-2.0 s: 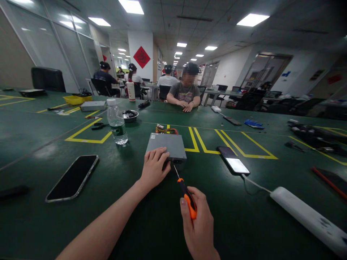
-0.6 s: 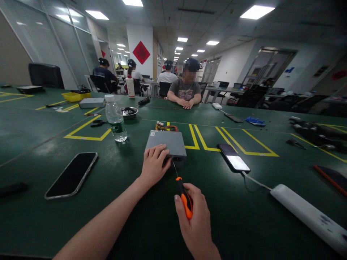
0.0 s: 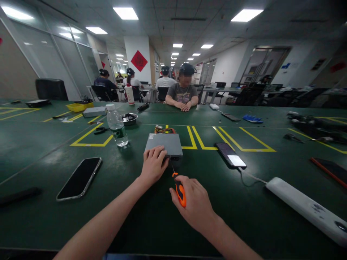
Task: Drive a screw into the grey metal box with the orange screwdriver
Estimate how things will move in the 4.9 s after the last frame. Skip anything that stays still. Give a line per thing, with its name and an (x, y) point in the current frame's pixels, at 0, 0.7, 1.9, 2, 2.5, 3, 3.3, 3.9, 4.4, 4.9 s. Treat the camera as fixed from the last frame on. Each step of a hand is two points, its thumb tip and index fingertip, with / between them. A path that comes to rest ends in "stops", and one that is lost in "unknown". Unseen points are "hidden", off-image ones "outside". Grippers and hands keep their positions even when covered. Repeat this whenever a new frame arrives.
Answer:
orange and black screwdriver: (178, 183) (185, 182) (184, 182) (182, 184) (190, 191) (191, 185) stops
right hand: (174, 190)/(174, 183) (188, 192)/(182, 191) (181, 191)/(178, 184) (183, 192)/(178, 188) (190, 201)/(185, 197) (190, 191)/(185, 187) (191, 190)/(186, 187) (187, 195)/(186, 184) (186, 195)/(185, 187) (188, 195)/(187, 190)

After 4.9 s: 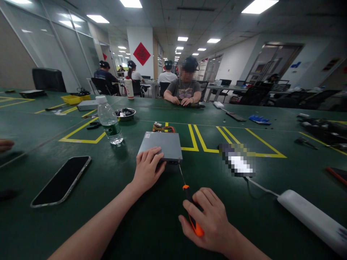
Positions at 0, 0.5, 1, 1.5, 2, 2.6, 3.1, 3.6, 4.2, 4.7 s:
orange and black screwdriver: (189, 198) (191, 197) (189, 198) (187, 198) (179, 198) (177, 196) (173, 198) (172, 197) (177, 197) (172, 199)
right hand: (185, 213)/(184, 205) (188, 213)/(185, 205) (185, 213)/(182, 205) (185, 211)/(181, 206) (180, 212)/(174, 205) (178, 209)/(173, 204) (173, 214)/(167, 203) (173, 209)/(168, 193) (180, 204)/(173, 189) (171, 210)/(171, 194)

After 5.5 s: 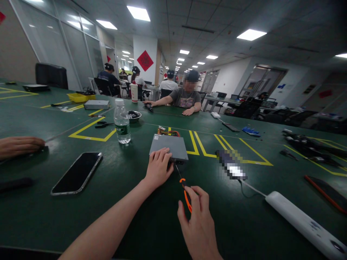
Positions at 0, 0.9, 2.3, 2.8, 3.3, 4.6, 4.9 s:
orange and black screwdriver: (185, 190) (184, 185) (182, 185) (179, 187) (179, 186) (198, 190) (194, 191)
right hand: (184, 201)/(185, 188) (181, 196)/(178, 191) (179, 194)/(182, 185) (177, 198)/(177, 188) (178, 198)/(176, 186) (198, 198)/(199, 192) (193, 202)/(190, 196)

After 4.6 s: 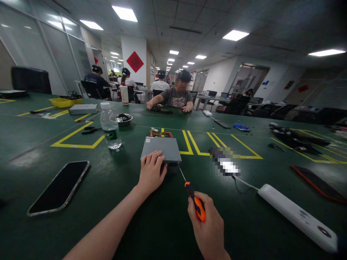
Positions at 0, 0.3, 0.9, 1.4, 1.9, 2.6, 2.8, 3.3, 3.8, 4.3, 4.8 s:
orange and black screwdriver: (191, 193) (188, 194) (190, 192) (188, 194) (187, 195) (190, 193) (188, 194) (186, 196) (186, 194) (185, 193) (178, 192)
right hand: (192, 201)/(193, 195) (187, 206)/(184, 200) (188, 206)/(191, 191) (188, 209)/(188, 193) (189, 210)/(189, 195) (188, 210)/(187, 195) (186, 210)/(186, 195) (185, 210)/(182, 197) (187, 208)/(185, 194) (185, 207)/(187, 191) (179, 205)/(179, 190)

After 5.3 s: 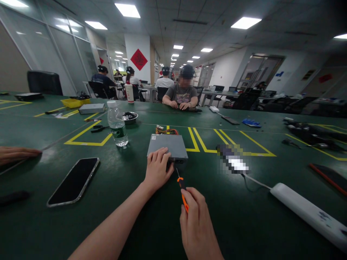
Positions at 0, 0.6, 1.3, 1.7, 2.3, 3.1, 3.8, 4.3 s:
right hand: (183, 206)/(181, 191) (185, 207)/(182, 193) (180, 204)/(181, 192) (180, 201)/(181, 193) (183, 199)/(183, 191) (175, 204)/(175, 195) (183, 205)/(178, 189) (182, 204)/(178, 189)

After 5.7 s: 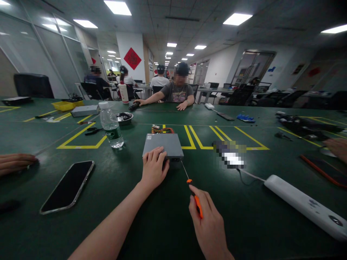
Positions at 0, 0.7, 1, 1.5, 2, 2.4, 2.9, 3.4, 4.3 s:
right hand: (194, 199)/(189, 187) (187, 198)/(189, 186) (192, 201)/(189, 190) (193, 202)/(191, 188) (191, 203)/(189, 188) (192, 203)/(189, 188) (192, 202)/(190, 188) (192, 204)/(190, 187) (189, 202)/(192, 187)

